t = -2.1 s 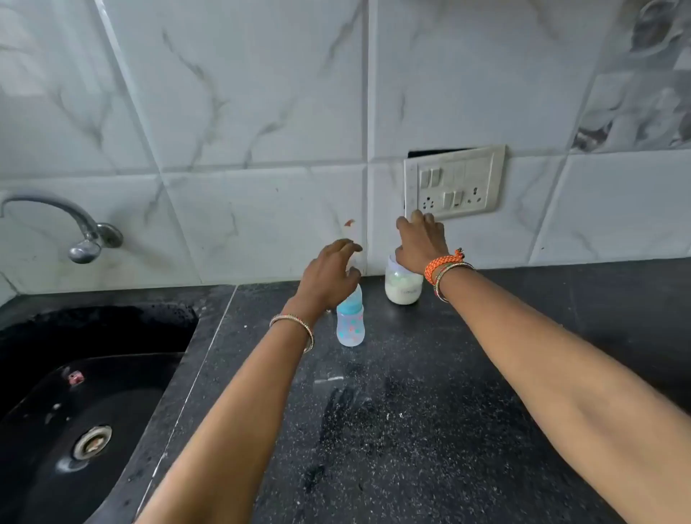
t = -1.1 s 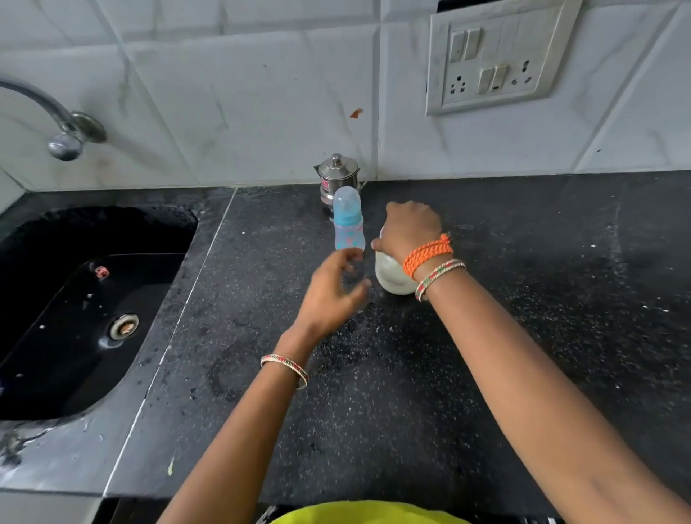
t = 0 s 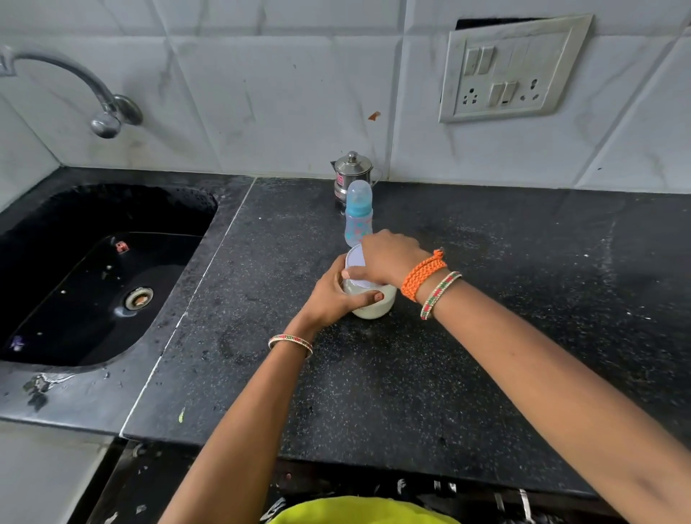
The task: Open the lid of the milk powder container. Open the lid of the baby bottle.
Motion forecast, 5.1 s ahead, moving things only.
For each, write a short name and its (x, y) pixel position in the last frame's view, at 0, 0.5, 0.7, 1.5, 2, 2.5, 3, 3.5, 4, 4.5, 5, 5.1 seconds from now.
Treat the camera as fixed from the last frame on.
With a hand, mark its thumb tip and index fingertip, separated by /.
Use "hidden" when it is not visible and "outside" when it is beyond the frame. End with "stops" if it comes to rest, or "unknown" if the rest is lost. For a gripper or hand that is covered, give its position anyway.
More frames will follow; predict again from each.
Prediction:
clear milk powder jar: (373, 298) (373, 298) (372, 297) (394, 280) (406, 257) stops
round lavender jar lid: (365, 263) (363, 270) (363, 260) (391, 252) (396, 291) (402, 334) (405, 326) stops
translucent baby bottle: (358, 229) (358, 229) (358, 229) (358, 229) (358, 229) (358, 229) (346, 242) (297, 312) (285, 310) stops
clear domed bottle cap: (360, 193) (360, 193) (360, 193) (360, 193) (360, 193) (360, 193) (339, 199) (306, 258) (322, 268) (326, 259) stops
teal bottle ring with nipple: (358, 208) (358, 208) (358, 208) (358, 208) (358, 208) (358, 208) (338, 212) (302, 282) (283, 279) (275, 279) (272, 286) (278, 289)
left hand: (383, 298)/(364, 257) (384, 299)/(362, 258) (385, 300)/(365, 263) (404, 294)/(372, 241) (354, 286)/(357, 260) (331, 290)/(339, 272) (328, 258)/(309, 231) (309, 300)/(302, 270) (292, 306)/(277, 276) (296, 310)/(277, 277) (294, 315)/(281, 284) (295, 313)/(282, 287)
right hand: (345, 270)/(365, 243) (364, 290)/(334, 248) (338, 273)/(355, 225) (395, 272)/(365, 238) (396, 307)/(372, 284) (370, 292)/(375, 275) (333, 219)/(336, 195) (311, 280)/(291, 260) (331, 279)/(312, 258) (257, 297)/(284, 264) (271, 301)/(265, 275) (279, 301)/(265, 289)

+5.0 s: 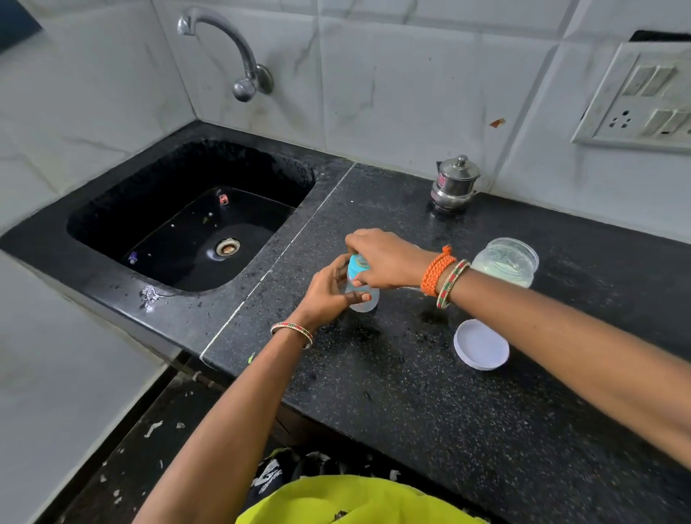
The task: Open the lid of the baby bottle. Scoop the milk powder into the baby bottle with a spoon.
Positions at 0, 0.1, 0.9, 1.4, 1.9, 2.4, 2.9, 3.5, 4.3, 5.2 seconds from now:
translucent baby bottle: (362, 296) (363, 296) (364, 293) (370, 285) (393, 281) (401, 280) stops
teal bottle ring with nipple: (358, 267) (363, 271) (359, 266) (418, 307) (429, 307) stops
small pale green scoop: hidden hidden hidden hidden (503, 268) (495, 262) (501, 267) (517, 264) (521, 250) (425, 254)
left hand: (369, 300)/(364, 267) (371, 299)/(365, 270) (367, 301)/(365, 263) (376, 299)/(370, 263) (398, 295)/(394, 259) (407, 294)/(403, 258) (409, 295)/(406, 259) (410, 295)/(406, 260) (409, 297)/(402, 261) (410, 299)/(401, 264)
right hand: (355, 281)/(355, 255) (362, 283)/(352, 267) (358, 266)/(352, 250) (424, 304)/(419, 285) (529, 252)/(535, 247) (506, 271)/(523, 255) (523, 261)/(527, 255) (529, 258)/(534, 264) (548, 254)/(543, 275) (449, 256)/(449, 254)

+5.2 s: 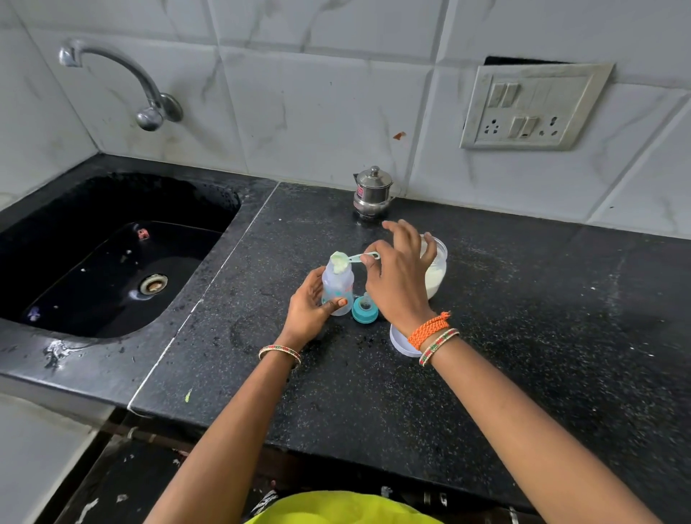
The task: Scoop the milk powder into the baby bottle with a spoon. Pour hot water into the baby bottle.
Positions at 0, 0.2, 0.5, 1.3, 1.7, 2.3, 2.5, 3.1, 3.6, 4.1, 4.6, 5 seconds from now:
small pale green scoop: (350, 259) (346, 261) (345, 269) (344, 270) (362, 252) (418, 253) (418, 255) (423, 262) (423, 262) (423, 262) hidden hidden
small steel kettle: (373, 192) (373, 192) (373, 192) (373, 192) (373, 192) (373, 192) (373, 192) (373, 192) (372, 186) (380, 186) (383, 244) (387, 272)
left hand: (344, 304)/(332, 272) (343, 304)/(331, 273) (343, 305)/(330, 273) (342, 306)/(331, 275) (342, 305)/(333, 275) (341, 307)/(332, 277) (341, 306)/(331, 277) (323, 189)/(322, 171) (338, 193)/(343, 183) (327, 214)/(338, 199) (340, 312)/(339, 274) (352, 301)/(336, 265)
right hand: (370, 257)/(370, 256) (366, 265)/(368, 263) (369, 273)/(368, 272) (376, 274)/(363, 267) (393, 261)/(378, 251) (437, 245)/(442, 241) (432, 247)/(431, 244) (416, 194)/(422, 181) (379, 197)/(398, 193) (396, 194)/(419, 187) (405, 240)/(430, 234) (407, 262)/(428, 257)

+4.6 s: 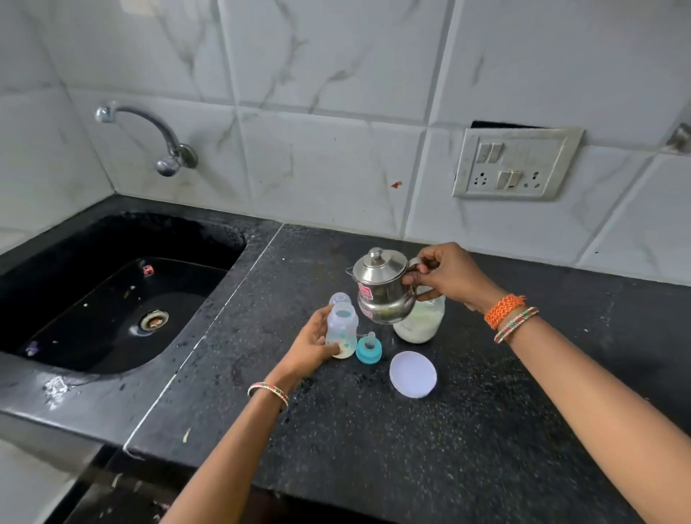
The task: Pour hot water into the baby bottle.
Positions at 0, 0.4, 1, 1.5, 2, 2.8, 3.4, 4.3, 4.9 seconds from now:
translucent baby bottle: (341, 331) (338, 326) (330, 331) (337, 330) (340, 329) (342, 309) (339, 302) (332, 292) (333, 295)
small steel kettle: (383, 285) (387, 312) (383, 309) (389, 303) (394, 298) (395, 283) (393, 269) (386, 257) (388, 257)
left hand: (341, 350)/(340, 313) (353, 340)/(338, 304) (347, 344)/(330, 310) (352, 342)/(334, 308) (355, 341)/(337, 307) (350, 320)/(342, 284) (348, 313)/(337, 279) (335, 300)/(330, 271) (334, 304)/(332, 273)
right hand: (404, 281)/(427, 276) (406, 303)/(426, 298) (398, 294)/(414, 283) (402, 288)/(416, 277) (405, 283)/(415, 272) (405, 265)/(421, 256) (402, 251)/(416, 240) (399, 242)/(410, 231) (399, 240)/(411, 228)

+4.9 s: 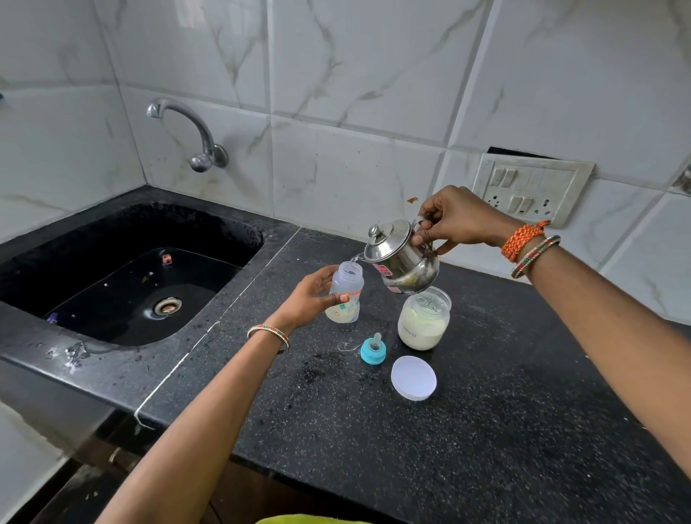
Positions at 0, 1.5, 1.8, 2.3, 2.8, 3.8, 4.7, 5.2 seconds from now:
translucent baby bottle: (344, 293) (339, 292) (339, 291) (338, 283) (338, 279) (341, 280) (341, 282) (339, 289)
small steel kettle: (402, 257) (397, 255) (396, 254) (396, 252) (398, 246) (409, 240) stops
left hand: (346, 300)/(346, 272) (341, 298)/(343, 271) (341, 297)/(334, 269) (342, 286)/(337, 265) (339, 278)/(337, 262) (340, 280)/(346, 260) (338, 284)/(344, 263) (344, 289)/(345, 268)
right hand: (413, 243)/(426, 234) (408, 240)/(419, 231) (407, 241)/(420, 232) (407, 239)/(421, 231) (410, 232)/(423, 223) (422, 224)/(433, 214) (424, 221)/(434, 208) (422, 221)/(432, 208)

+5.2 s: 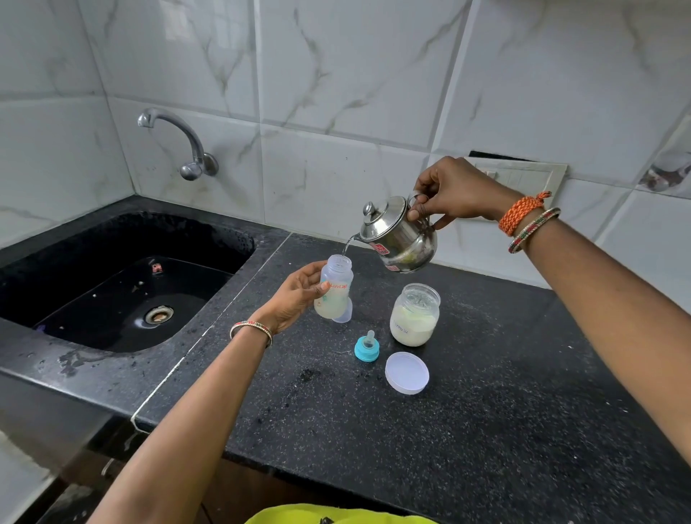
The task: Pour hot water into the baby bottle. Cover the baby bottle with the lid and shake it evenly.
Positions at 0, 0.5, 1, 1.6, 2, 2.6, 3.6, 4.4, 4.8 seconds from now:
translucent baby bottle: (333, 287) (332, 281) (332, 287) (331, 317) (329, 319) (329, 319) (329, 319) (330, 322) (334, 340)
teal bottle ring with nipple: (366, 347) (366, 347) (366, 347) (366, 347) (366, 347) (366, 347) (366, 347) (338, 290) (335, 313)
small steel kettle: (398, 234) (391, 243) (377, 260) (376, 272) (380, 245) stops
left hand: (337, 286)/(337, 267) (334, 280)/(334, 262) (334, 289)/(330, 260) (336, 323)/(328, 299) (323, 257)/(329, 243) (360, 237)/(364, 239) (328, 270)/(333, 264) (337, 319)/(326, 300) (342, 334)/(330, 315)
right hand: (409, 219)/(419, 206) (405, 227)/(416, 220) (400, 250)/(415, 246) (397, 267)/(402, 263) (399, 248)/(411, 245) (397, 246)/(402, 238) (375, 294)/(369, 282) (349, 280)/(343, 273) (339, 314)/(329, 284)

